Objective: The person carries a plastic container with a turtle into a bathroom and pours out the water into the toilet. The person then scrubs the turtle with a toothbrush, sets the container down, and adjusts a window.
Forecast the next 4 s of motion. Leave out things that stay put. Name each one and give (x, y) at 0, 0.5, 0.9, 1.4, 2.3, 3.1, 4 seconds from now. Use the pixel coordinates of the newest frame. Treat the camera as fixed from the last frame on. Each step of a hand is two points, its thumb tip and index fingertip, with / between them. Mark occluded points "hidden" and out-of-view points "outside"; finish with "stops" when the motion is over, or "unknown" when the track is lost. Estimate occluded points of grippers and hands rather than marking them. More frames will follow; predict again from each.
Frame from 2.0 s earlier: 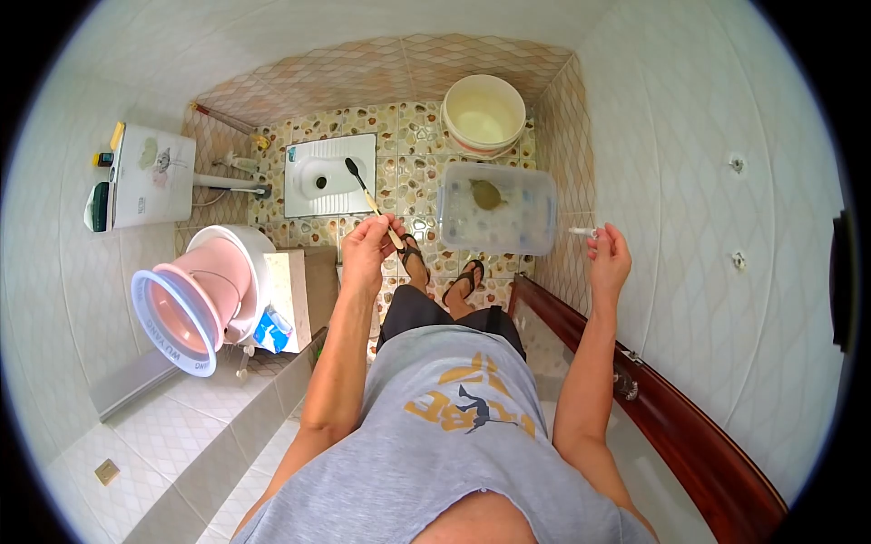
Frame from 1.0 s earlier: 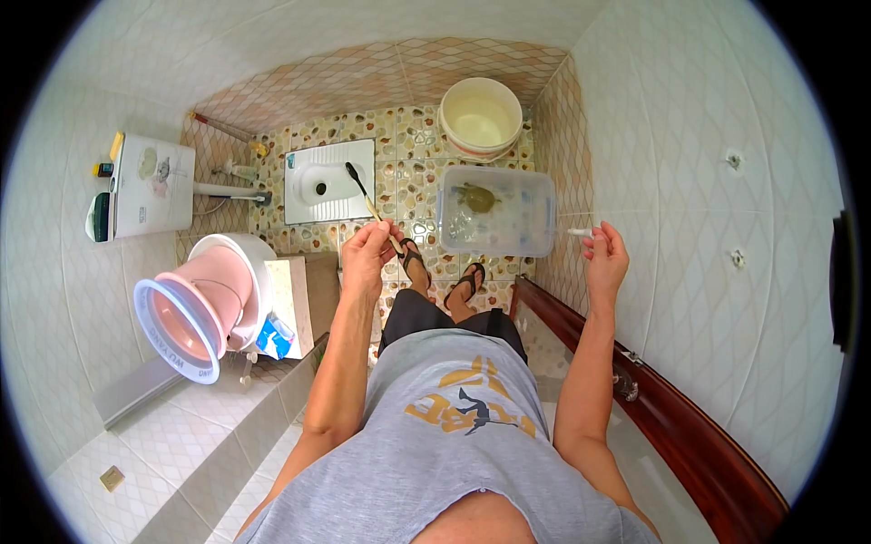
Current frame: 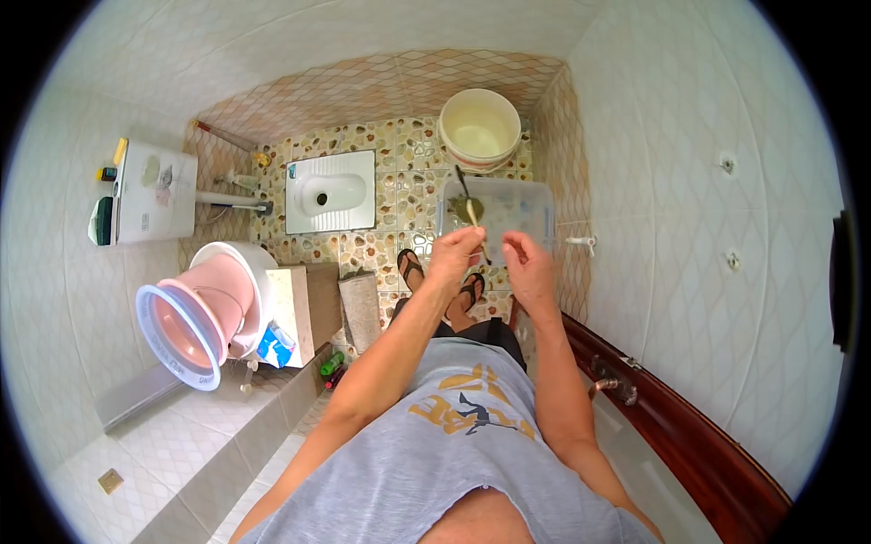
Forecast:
black-headed toothbrush: (471, 211) (543, 224) (597, 237) (598, 236) (587, 235) (586, 231) (598, 233)
left hand: (482, 232)/(484, 234) (522, 248)/(523, 244) (470, 257)/(475, 253) (419, 250)/(425, 248) stops
right hand: (511, 247)/(513, 236) (539, 254)/(543, 243) (594, 259)/(587, 249) (596, 260)/(590, 248) (587, 259)/(581, 247) (585, 255)/(579, 245) (595, 252)/(594, 244)

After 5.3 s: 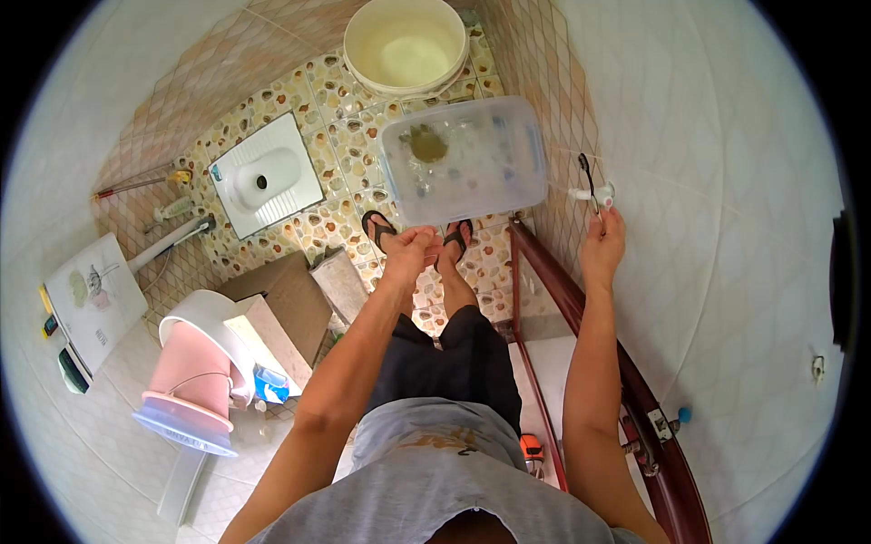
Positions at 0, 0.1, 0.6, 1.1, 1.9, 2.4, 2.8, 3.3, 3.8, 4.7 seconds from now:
black-headed toothbrush: (593, 194) (594, 195) (587, 193) (588, 194) (611, 181) (521, 198) (507, 195) (494, 213) (437, 193) (346, 216)
clear plastic container: (463, 159) (463, 159) (463, 159) (463, 159) (463, 159) (463, 159) (458, 160) (418, 194) (292, 190) (273, 261)
olive-green turtle: (427, 144) (427, 144) (427, 144) (427, 144) (427, 144) (427, 144) (449, 142) (437, 166) (316, 182) (290, 246)
left hand: (428, 232)/(434, 232) (431, 230)/(437, 230) (438, 232)/(445, 232) (435, 234)/(441, 234) (403, 220)/(408, 219) (398, 186)/(385, 182) (400, 166)/(391, 162) (349, 228)/(342, 215) (255, 305)/(241, 288) (229, 327)/(229, 317)
right hand: (597, 219)/(601, 210) (597, 220)/(601, 210) (594, 219)/(598, 207) (593, 218)/(599, 207) (599, 198)/(595, 193) (515, 209)/(517, 210) (497, 201)/(497, 207) (479, 230)/(483, 233) (422, 228)/(421, 216) (352, 247)/(366, 259)

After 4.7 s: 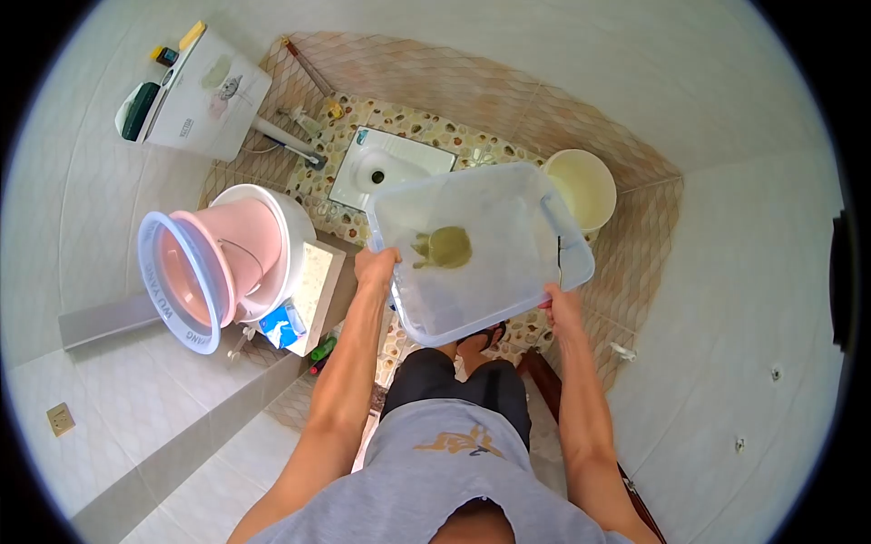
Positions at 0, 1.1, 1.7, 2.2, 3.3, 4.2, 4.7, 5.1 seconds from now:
black-headed toothbrush: (559, 269) (538, 120) (452, 159) (434, 150) (409, 191) (400, 208) (402, 196) (394, 178)
clear plastic container: (476, 250) (440, 146) (383, 204) (393, 206) (413, 241) (392, 214) (383, 194) (378, 190)
olive-green turtle: (448, 248) (390, 175) (335, 227) (367, 223) (394, 209) (405, 213) (408, 204) (403, 189)
left hand: (395, 255)/(391, 248) (356, 200)/(358, 196) (339, 264)/(333, 260) (385, 272)/(372, 271) (403, 282)/(398, 285) (380, 242)/(383, 250) (360, 212)/(360, 226) (344, 205)/(345, 222)
right hand: (549, 286)/(545, 297) (530, 141)/(536, 158) (452, 177)/(460, 183) (439, 164)/(448, 165) (419, 193)/(422, 192) (410, 207)/(410, 207) (413, 197)/(411, 197) (408, 182)/(408, 183)

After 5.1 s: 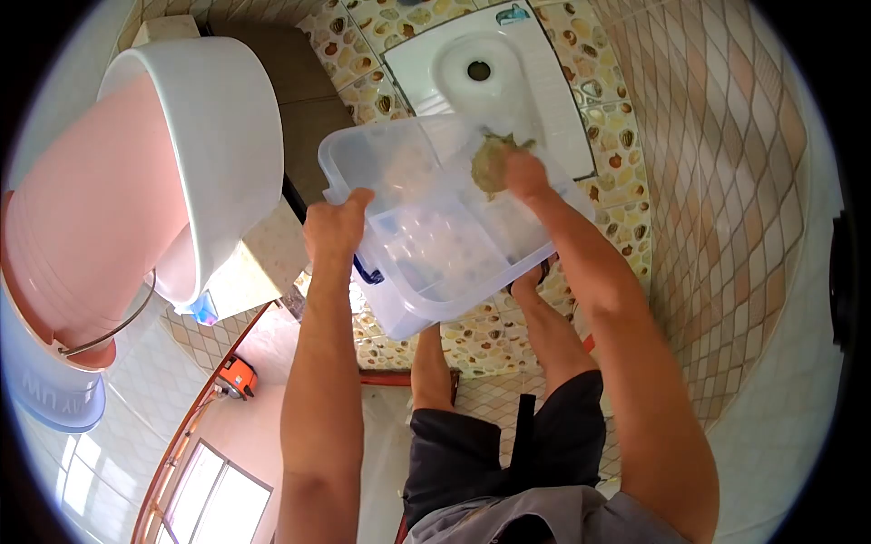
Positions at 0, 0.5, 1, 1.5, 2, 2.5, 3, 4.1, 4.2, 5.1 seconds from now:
black-headed toothbrush: (498, 143) (513, 181) (530, 185) (529, 209) (527, 186) (526, 177) (528, 178) (532, 175) stops
clear plastic container: (449, 222) (451, 220) (445, 221) (457, 220) (455, 216) (455, 208) (460, 202) (474, 189) stops
olive-green turtle: (494, 165) (477, 200) (496, 197) (500, 208) (490, 198) (495, 187) (503, 185) (515, 177) stops
left hand: (363, 198)/(345, 217) (360, 197)/(341, 214) (362, 179)/(341, 186) (375, 179)/(351, 183) (377, 162)/(351, 169) (382, 144)/(347, 157) (393, 123)/(365, 144) (413, 98)/(388, 117) (417, 96)/(390, 115) (405, 83)/(393, 95)
right hand: (509, 176)/(509, 174) (527, 196)/(526, 195) (544, 197)/(544, 195) (547, 210)/(548, 207) (545, 195)/(546, 195) (543, 187)/(538, 185) (547, 184)/(540, 183) (550, 179)/(544, 179) (549, 180)/(546, 179) (557, 176)/(543, 175)

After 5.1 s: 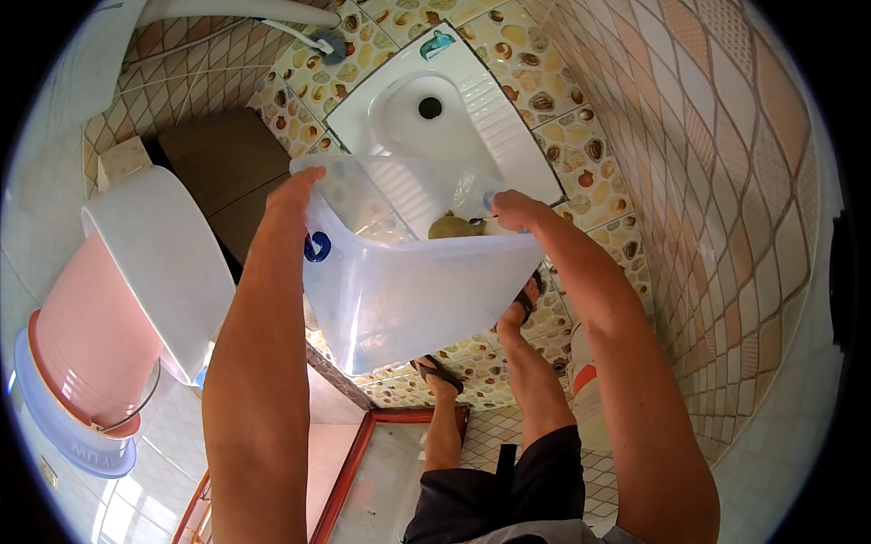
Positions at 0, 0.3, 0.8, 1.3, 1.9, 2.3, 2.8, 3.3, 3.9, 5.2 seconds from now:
black-headed toothbrush: (486, 219) (486, 218) (487, 218) (487, 221) (488, 281) (467, 381) (489, 465) (519, 528) (507, 535) (511, 472)
clear plastic container: (412, 256) (413, 253) (413, 251) (411, 252) (412, 289) (411, 348) (460, 420) (502, 430) (520, 420) (524, 425)
olive-green turtle: (453, 228) (453, 226) (454, 224) (452, 228) (439, 291) (440, 367) (505, 456) (532, 467) (542, 459) (533, 450)
left hand: (316, 171)/(315, 181) (319, 164)/(317, 178) (319, 158)/(318, 171) (320, 159)/(321, 172) (328, 283)/(302, 274) (355, 404)/(322, 372) (409, 440)/(412, 421) (472, 435)/(483, 420) (507, 417)/(520, 395) (452, 407)/(451, 392)
right hand: (509, 217)/(497, 218) (511, 216)/(496, 216) (512, 217)/(497, 217) (505, 221)/(503, 222) (505, 302)/(499, 289) (470, 403)/(473, 389) (480, 474)/(481, 469) (505, 535)/(506, 530) (495, 540)/(495, 535) (505, 477)/(502, 474)

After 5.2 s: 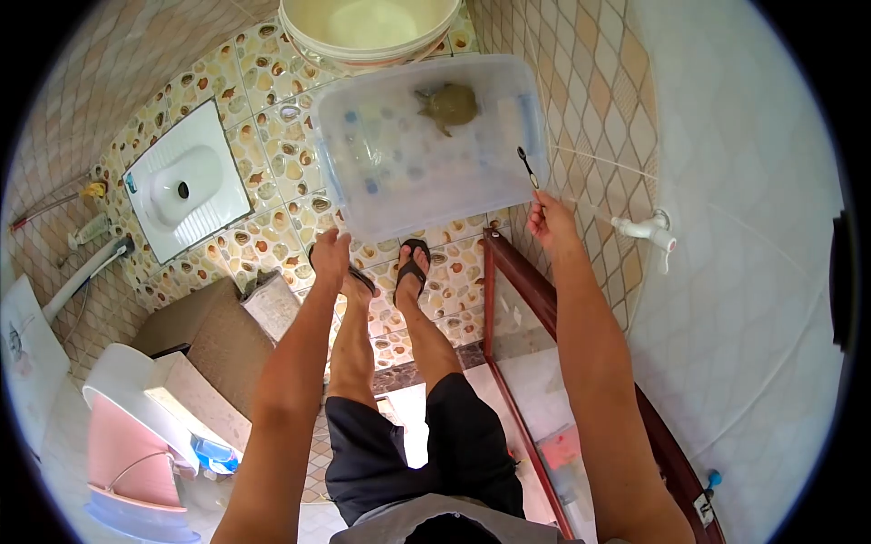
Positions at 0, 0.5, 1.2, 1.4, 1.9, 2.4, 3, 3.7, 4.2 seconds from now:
black-headed toothbrush: (532, 177) (562, 212) (680, 327) (748, 495) outside outside outside outside (567, 527)
left hand: (344, 236)/(337, 231) (323, 307)/(322, 297) outside/(379, 536) outside outside outside outside outside outside/(564, 543)
right hand: (540, 191)/(534, 195) (571, 228)/(563, 231) (669, 365)/(664, 343) (725, 510)/(729, 485) outside outside outside outside (564, 529)/(563, 528)

